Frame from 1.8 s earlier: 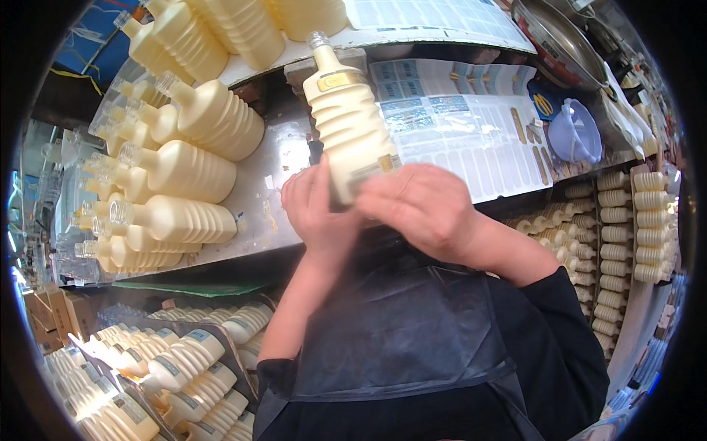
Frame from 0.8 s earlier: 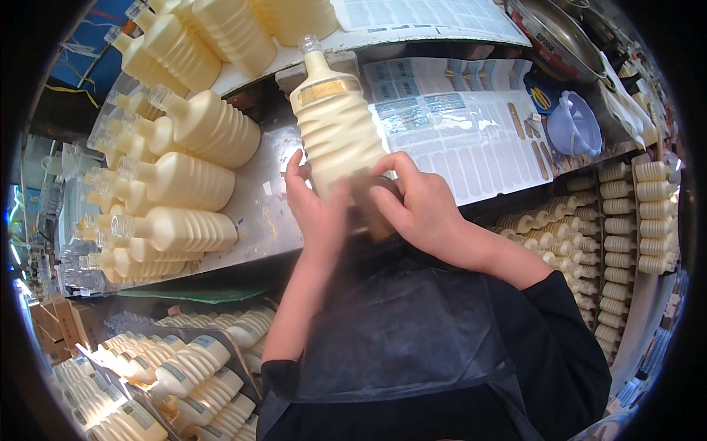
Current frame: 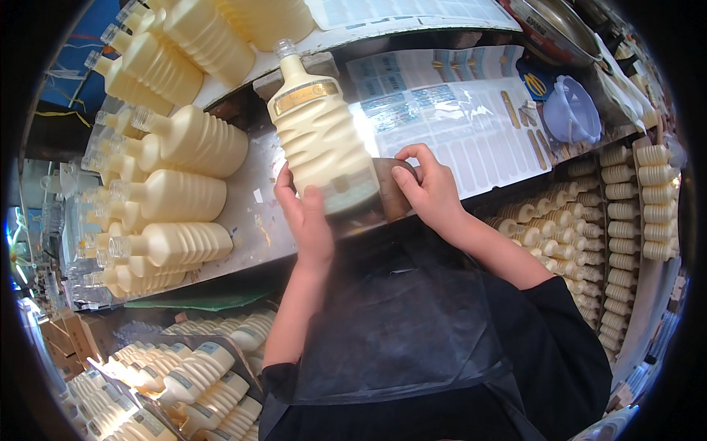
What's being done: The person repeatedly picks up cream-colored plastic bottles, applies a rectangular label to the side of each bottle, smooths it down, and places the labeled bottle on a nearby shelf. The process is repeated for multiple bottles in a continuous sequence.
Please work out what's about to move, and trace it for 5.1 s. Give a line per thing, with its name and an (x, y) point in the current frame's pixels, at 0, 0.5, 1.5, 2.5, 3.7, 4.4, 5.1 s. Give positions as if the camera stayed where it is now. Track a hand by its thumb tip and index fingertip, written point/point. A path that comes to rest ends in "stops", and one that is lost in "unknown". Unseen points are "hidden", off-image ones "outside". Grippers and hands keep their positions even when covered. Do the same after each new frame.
flat brown scraper card: (393, 186) (389, 180) hidden (355, 79) (351, 76) (356, 83) (394, 188)
left hand: (308, 185)/(289, 162) (315, 186)/(289, 164) (286, 186)/(294, 163) (271, 115)/(285, 109) (269, 116)/(300, 110) (341, 209)/(308, 170) (345, 198)/(324, 161)
right hand: (397, 172)/(401, 161) (394, 164)/(398, 150) (323, 243)/(317, 238) (364, 83)/(369, 53) (354, 77)/(358, 60) (363, 80)/(364, 65) (372, 143)/(352, 125)

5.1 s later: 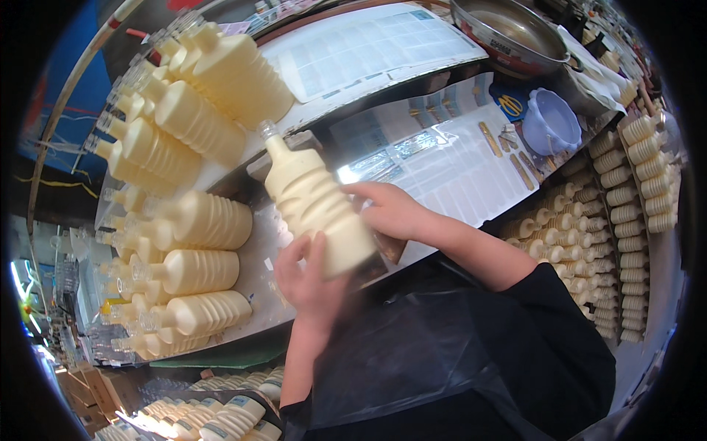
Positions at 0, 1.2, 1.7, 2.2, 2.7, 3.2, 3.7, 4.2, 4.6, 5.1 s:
flat brown scraper card: (389, 244) (458, 211) (464, 264) (464, 245) (490, 270) (480, 250) (355, 190) (369, 199) (368, 194) (375, 181)
narrow blue-green strip label: (419, 148) (421, 160) (430, 199) (421, 219) (455, 222) (456, 218) (288, 173) (298, 180) stops
left hand: (347, 261)/(321, 233) (339, 259)/(290, 226) (344, 252)/(298, 219) (338, 251)/(292, 218) (342, 254)/(285, 222) (350, 259)/(302, 229) (313, 247)/(268, 215) (282, 186)/(275, 176) (278, 185)/(272, 175) (275, 188)/(272, 176)
right hand: (363, 207)/(343, 191) (457, 180)/(448, 163) (450, 229)/(443, 219) (452, 220)/(433, 200) (478, 233)/(483, 235) (467, 216)/(470, 218) (307, 160)/(313, 166) (328, 166)/(333, 171) (325, 163)/(331, 167) (332, 154)/(333, 156)

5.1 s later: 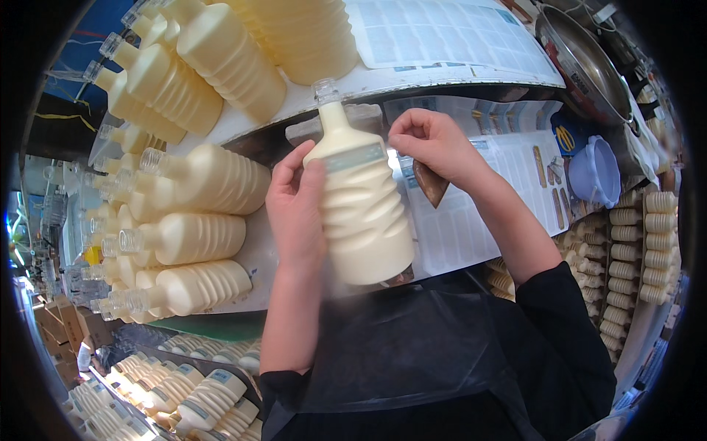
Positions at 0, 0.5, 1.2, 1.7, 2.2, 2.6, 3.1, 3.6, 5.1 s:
flat brown scraper card: (431, 182) (411, 200) (419, 197) (419, 196) (434, 201) (430, 208) (421, 221) (420, 217) (412, 127)
narrow blue-green strip label: (352, 158) (344, 162) (351, 160) (353, 159) (361, 158) (360, 159) (344, 163) stops
left hand: (316, 160)/(311, 143) (311, 163)/(307, 144) (312, 166)/(310, 147) (321, 166)/(314, 147) (361, 195)/(321, 159) (358, 197)/(320, 160) (339, 198)/(317, 161) (325, 194)/(290, 160) (309, 166)/(303, 153)
right hand: (391, 137)/(390, 139) (368, 143)/(374, 142) (376, 145)/(377, 139) (377, 147)/(380, 141) (399, 153)/(381, 152) (392, 155)/(377, 144) (388, 162)/(368, 146) (385, 157)/(377, 138) (419, 113)/(413, 97)

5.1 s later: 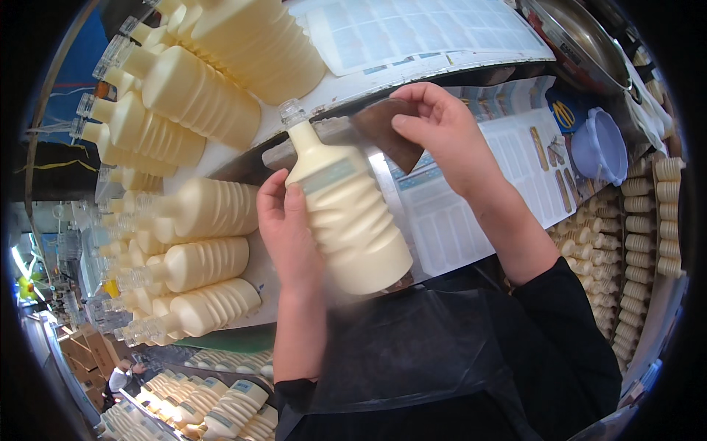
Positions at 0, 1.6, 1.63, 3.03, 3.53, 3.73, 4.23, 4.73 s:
flat brown scraper card: (390, 131) (402, 204) (403, 204) (321, 162) (358, 126) (362, 114) (366, 117) (278, 140)
left hand: (293, 185)/(287, 172) (299, 177)/(302, 169) (299, 177)/(301, 169) (287, 187)/(297, 174) (307, 188)/(295, 177) (301, 189)/(293, 176) (295, 189)/(292, 175) (283, 190)/(301, 172)
right hand: (394, 117)/(387, 99) (352, 160)/(359, 150) (353, 161)/(359, 150) (331, 176)/(326, 153) (363, 124)/(359, 91) (366, 118)/(361, 84) (371, 120)/(365, 88) (293, 155)/(283, 123)

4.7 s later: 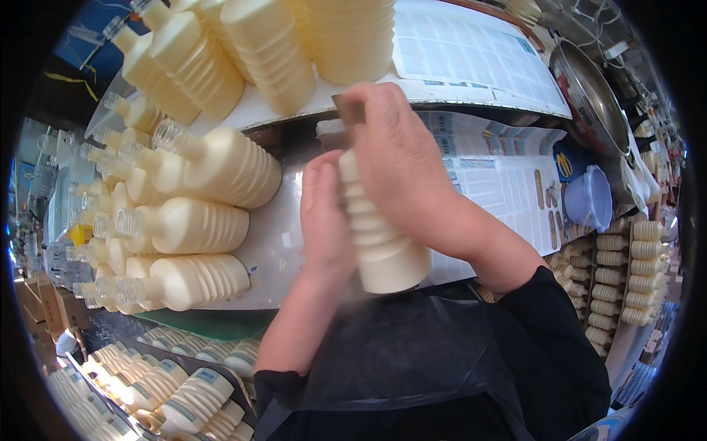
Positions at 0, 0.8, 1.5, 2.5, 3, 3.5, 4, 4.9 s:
cream ribbed bottle: (378, 218) (383, 211) (378, 213) (376, 213) (376, 209) (374, 206) (369, 207) (369, 208)
flat brown scraper card: (349, 112) (412, 125) (417, 207) (411, 209) (423, 195) (430, 162) (423, 161) (409, 159)
narrow blue-green strip label: (374, 167) (380, 164) (359, 169) (350, 169) (369, 161) (365, 160) (365, 160) (355, 160)
left hand: (323, 166)/(343, 154) (359, 155)/(345, 150) (375, 163)/(336, 141) (366, 154)/(341, 142) (359, 151)/(341, 144) (328, 155)/(341, 147) (320, 165)/(347, 159) (326, 158)/(341, 150)
right hand: (359, 132)/(361, 98) (419, 128)/(421, 97) (389, 146)/(378, 155) (382, 162)/(375, 153) (392, 146)/(376, 150) (426, 134)/(410, 132) (402, 209)/(392, 192) (420, 158)/(419, 139)

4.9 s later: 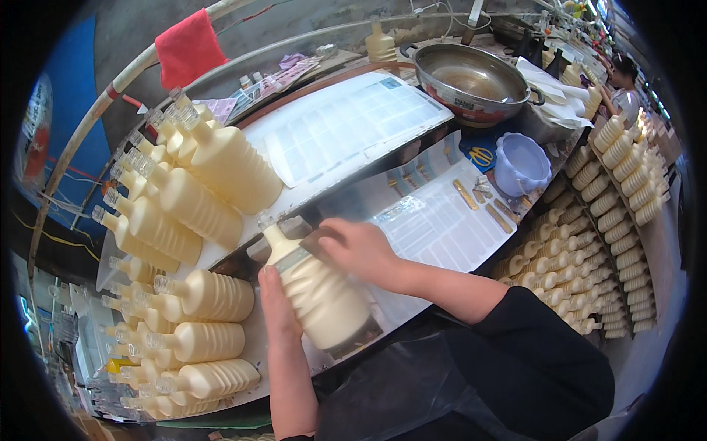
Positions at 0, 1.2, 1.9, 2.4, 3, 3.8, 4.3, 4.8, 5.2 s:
flat brown scraper card: (319, 244) (324, 241) (355, 191) (403, 121) (434, 183) (420, 241) (410, 273) (400, 305) (391, 330)
small blue rectangular label: (390, 83) (390, 83) (390, 83) (388, 84) (390, 133) (374, 231) (330, 327) (333, 322) (335, 319)
left hand: (270, 266)/(280, 256) (317, 291)/(264, 267) (334, 289)/(295, 255) (344, 295)/(318, 263) (341, 294)/(318, 261) (342, 327)/(300, 307) (338, 329)/(292, 305) (320, 310)/(294, 296) (320, 317)/(292, 298)
right hand: (324, 240)/(323, 225) (328, 235)/(327, 216) (355, 183)/(352, 180) (397, 97)/(398, 95) (410, 150)/(400, 141) (378, 224)/(380, 222) (364, 328)/(357, 323) (370, 333)/(360, 324) (347, 309)/(353, 275)

